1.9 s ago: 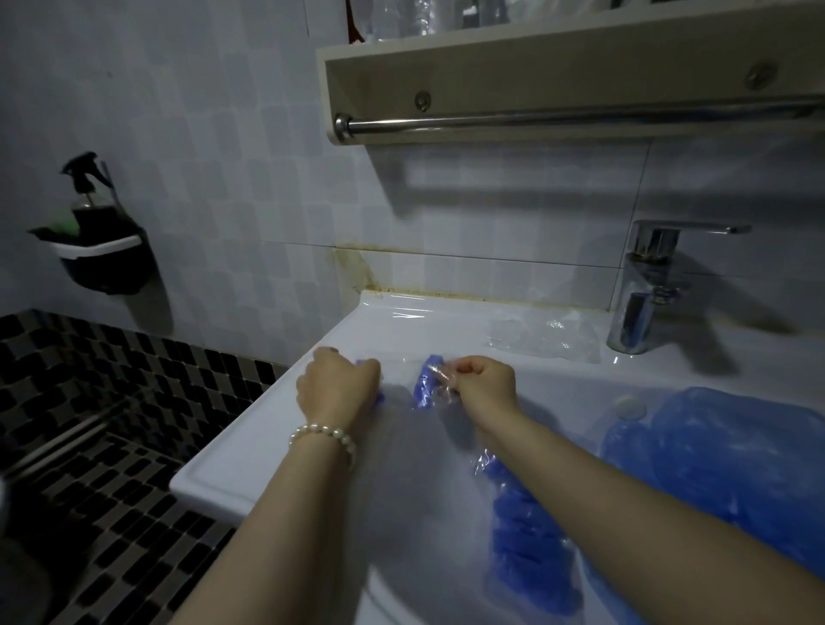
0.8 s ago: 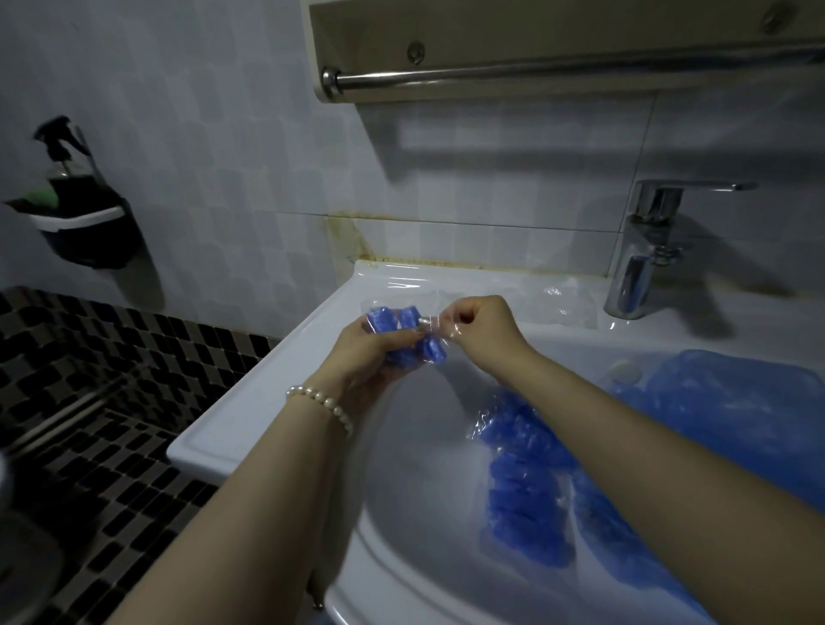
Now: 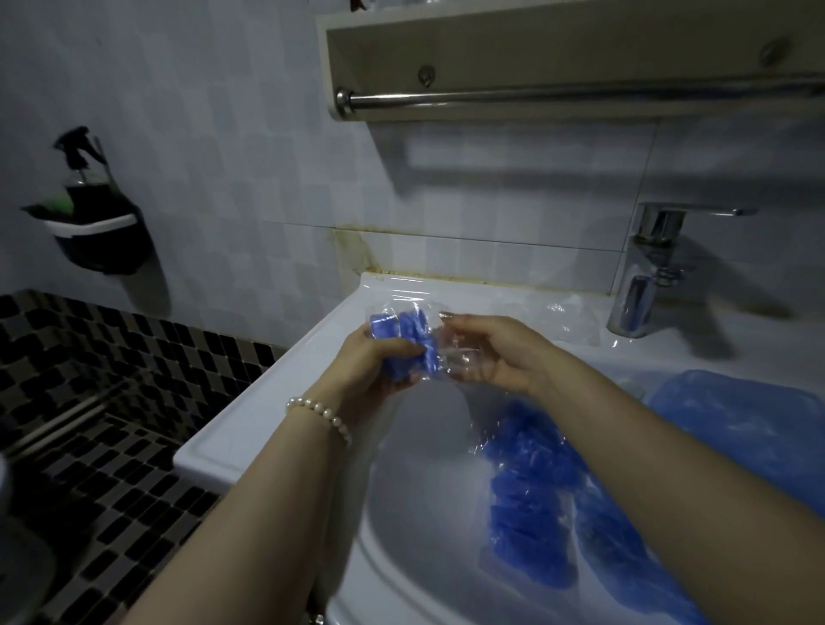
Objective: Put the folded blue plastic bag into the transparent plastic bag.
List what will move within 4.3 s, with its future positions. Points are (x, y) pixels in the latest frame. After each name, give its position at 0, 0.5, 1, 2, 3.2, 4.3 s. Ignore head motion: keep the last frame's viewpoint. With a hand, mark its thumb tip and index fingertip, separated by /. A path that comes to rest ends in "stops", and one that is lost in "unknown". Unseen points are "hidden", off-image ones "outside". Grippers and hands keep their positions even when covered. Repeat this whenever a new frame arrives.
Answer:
small transparent bag of blue rolls: (412, 344) (456, 322) (449, 315) stops
thin blue plastic bag: (742, 432) (742, 432) (742, 432) (742, 432) (342, 383) (355, 314)
left hand: (421, 351)/(422, 338) (360, 324)/(335, 310) (424, 355)/(432, 348) (493, 403)/(500, 382) (293, 319)/(316, 292) (319, 275)/(305, 278)
right hand: (435, 326)/(430, 333) (500, 307)/(497, 307) (455, 315)/(435, 333) (697, 435)/(667, 395) (397, 264)/(380, 227) (387, 313)/(412, 300)

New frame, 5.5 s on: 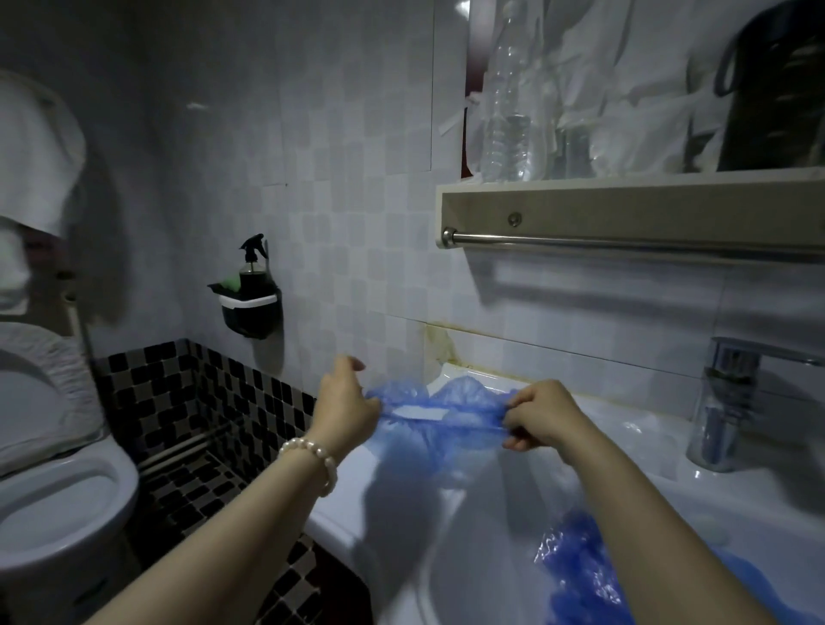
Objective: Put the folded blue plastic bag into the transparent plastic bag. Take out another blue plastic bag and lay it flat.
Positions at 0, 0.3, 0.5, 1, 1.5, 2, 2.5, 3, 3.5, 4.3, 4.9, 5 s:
thin blue plastic bag: (438, 420) (433, 455) (443, 308) (421, 421) (402, 440) (398, 444) (402, 451) (399, 467) (397, 470) (390, 477) (400, 454) (399, 457)
left hand: (372, 399)/(367, 369) (345, 468)/(355, 461) (336, 288)/(335, 293) (338, 404)/(347, 408) (357, 489)/(365, 483) (389, 482)/(378, 478) (369, 473)/(370, 478) (371, 480)/(401, 410) (366, 487)/(398, 447) (370, 563)/(394, 497) (379, 429)/(356, 464) (361, 427)/(352, 464)
right hand: (512, 431)/(504, 420) (539, 467)/(531, 450) (569, 304)/(569, 289) (496, 395)/(482, 388) (461, 472)/(444, 470) (446, 487)/(436, 474) (438, 488)/(433, 463) (435, 476)/(405, 405) (442, 468)/(408, 429) (440, 543)/(402, 501) (443, 428)/(437, 446) (442, 419)/(445, 441)

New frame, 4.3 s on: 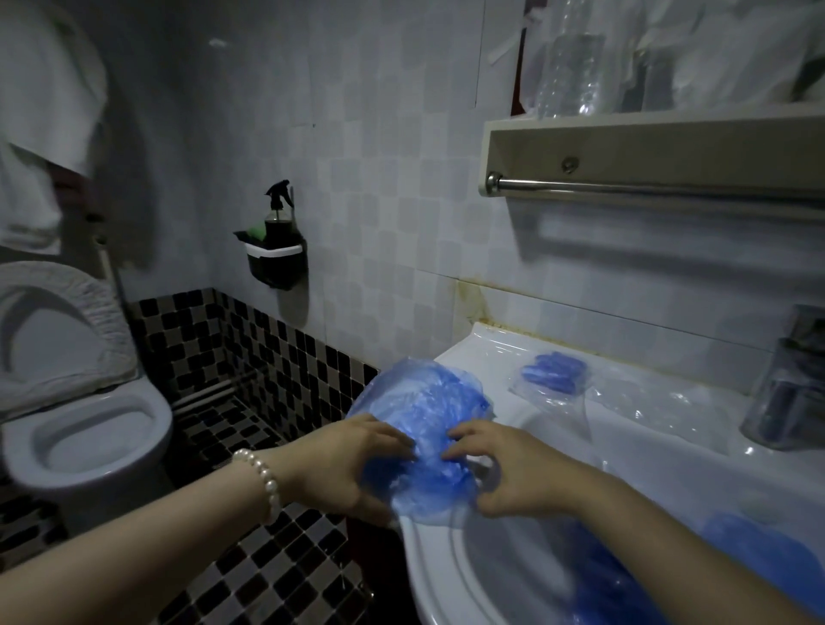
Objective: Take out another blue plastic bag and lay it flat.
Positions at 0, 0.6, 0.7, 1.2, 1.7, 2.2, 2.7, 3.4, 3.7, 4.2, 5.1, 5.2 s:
thin blue plastic bag: (423, 432) (433, 410) (431, 413) (435, 426) (437, 368) (407, 403) (426, 429) (425, 433) (431, 436) (428, 436) (456, 490) (466, 483)
left hand: (404, 514)/(427, 452) (414, 382)/(387, 417) (393, 380)/(383, 416) (386, 391)/(391, 386) (415, 350)/(422, 345) (413, 460)/(407, 455) (435, 393)/(451, 377) (449, 443)/(420, 458) (416, 419)/(395, 447) (417, 435)/(417, 389) (446, 434)/(459, 429) (453, 446)/(464, 432)
right hand: (475, 500)/(435, 456) (478, 387)/(470, 404) (477, 377)/(478, 400) (497, 401)/(493, 399) (500, 362)/(527, 318) (453, 447)/(444, 429) (461, 444)/(453, 445) (470, 449)/(469, 450) (456, 416)/(476, 436) (453, 431)/(446, 392) (458, 424)/(452, 421) (458, 418)/(448, 421)

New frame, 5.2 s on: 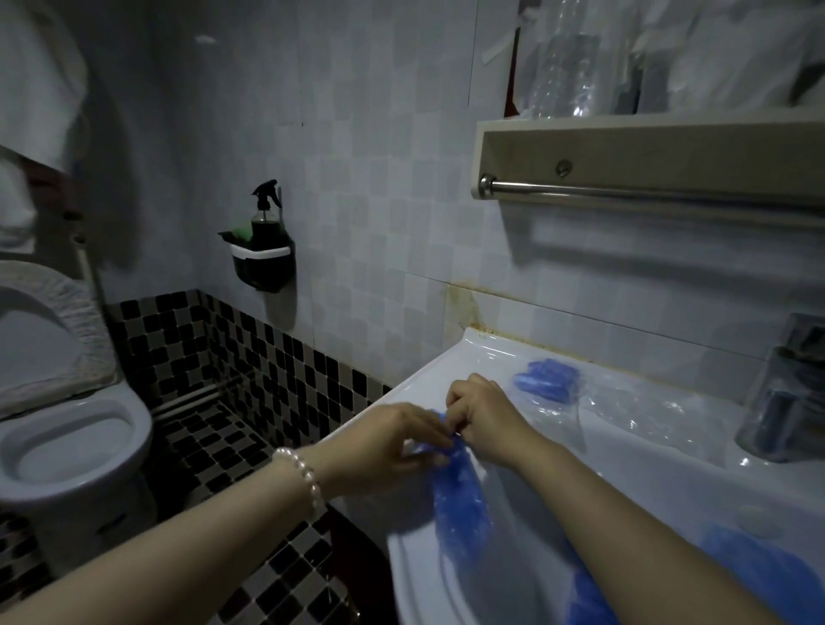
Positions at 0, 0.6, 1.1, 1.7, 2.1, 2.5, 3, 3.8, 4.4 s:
thin blue plastic bag: (458, 496) (430, 426) (432, 433) (434, 427) (433, 425) (432, 423) (431, 421) (428, 415) (427, 412)
left hand: (445, 459)/(456, 444) (442, 460)/(439, 408) (444, 495)/(437, 407) (447, 477)/(436, 409) (450, 469)/(439, 408) (446, 461)/(440, 407) (445, 448)/(442, 410) (442, 447)/(438, 409) (447, 437)/(443, 418)
right hand: (449, 427)/(439, 430) (431, 487)/(421, 457) (443, 512)/(441, 486) (450, 464)/(447, 465) (444, 469)/(450, 475) (449, 452)/(455, 463) (459, 447)/(467, 464) (449, 433)/(445, 436) (453, 429)/(448, 434)

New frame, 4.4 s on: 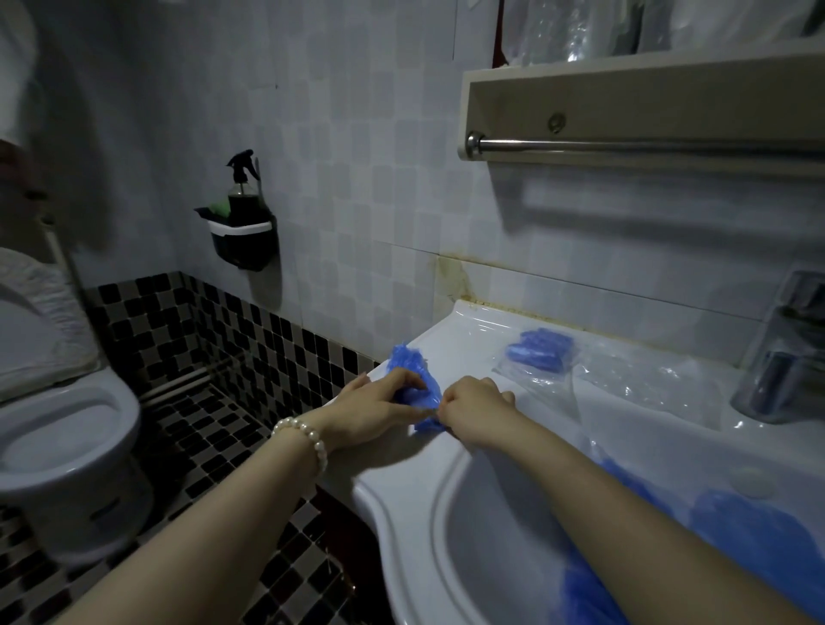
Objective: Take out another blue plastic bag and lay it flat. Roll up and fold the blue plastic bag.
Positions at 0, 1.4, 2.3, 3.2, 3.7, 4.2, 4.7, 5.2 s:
thin blue plastic bag: (416, 387) (414, 382) (415, 378) (419, 383) (427, 387) (426, 388) (426, 393) (427, 401)
left hand: (436, 411)/(433, 392) (424, 412)/(422, 412) (414, 407)/(406, 412) (420, 418)/(422, 396) (424, 416)/(417, 408) (413, 402)/(409, 394) (426, 402)/(418, 395) (427, 399)/(417, 399)
right hand: (443, 404)/(439, 409) (431, 402)/(435, 418) (419, 404)/(426, 400) (428, 390)/(426, 398) (420, 416)/(428, 404) (435, 385)/(437, 383) (434, 383)/(432, 391) (430, 379)/(431, 388)

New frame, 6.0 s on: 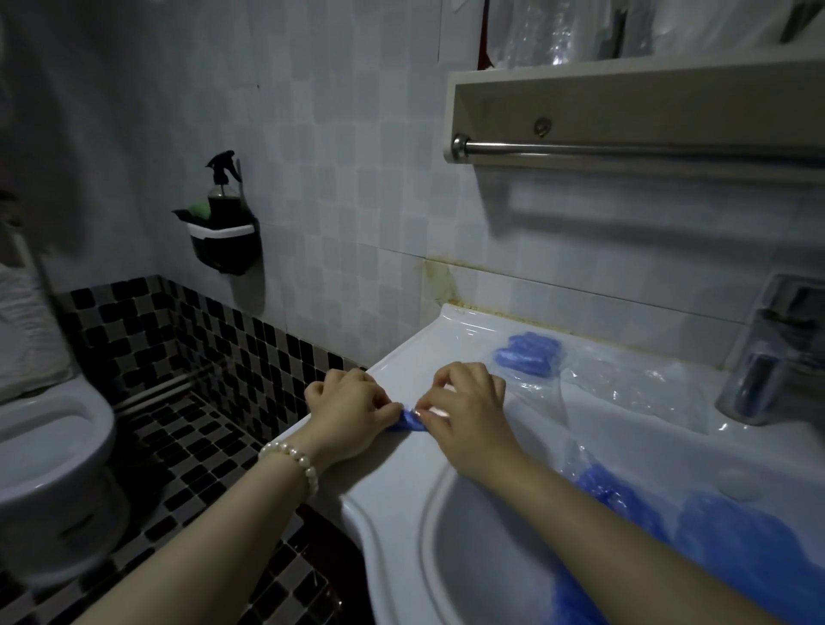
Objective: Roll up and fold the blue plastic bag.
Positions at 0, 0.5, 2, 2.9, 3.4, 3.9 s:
small transparent bag of blue rolls: (527, 360) (527, 360) (460, 367) (459, 366) (472, 377) (485, 390)
thin blue plastic bag: (410, 420) (421, 419) (538, 387) (492, 404) (504, 397) (489, 359)
left hand: (403, 394)/(393, 409) (423, 422)/(406, 419) (460, 413)/(459, 422) (477, 391)/(480, 406) (492, 443)/(506, 415) (459, 346)/(472, 346)
right hand: (414, 401)/(418, 406) (428, 394)/(425, 401) (536, 371)/(534, 386) (482, 393)/(483, 412) (514, 396)/(512, 407) (518, 320)/(520, 314)

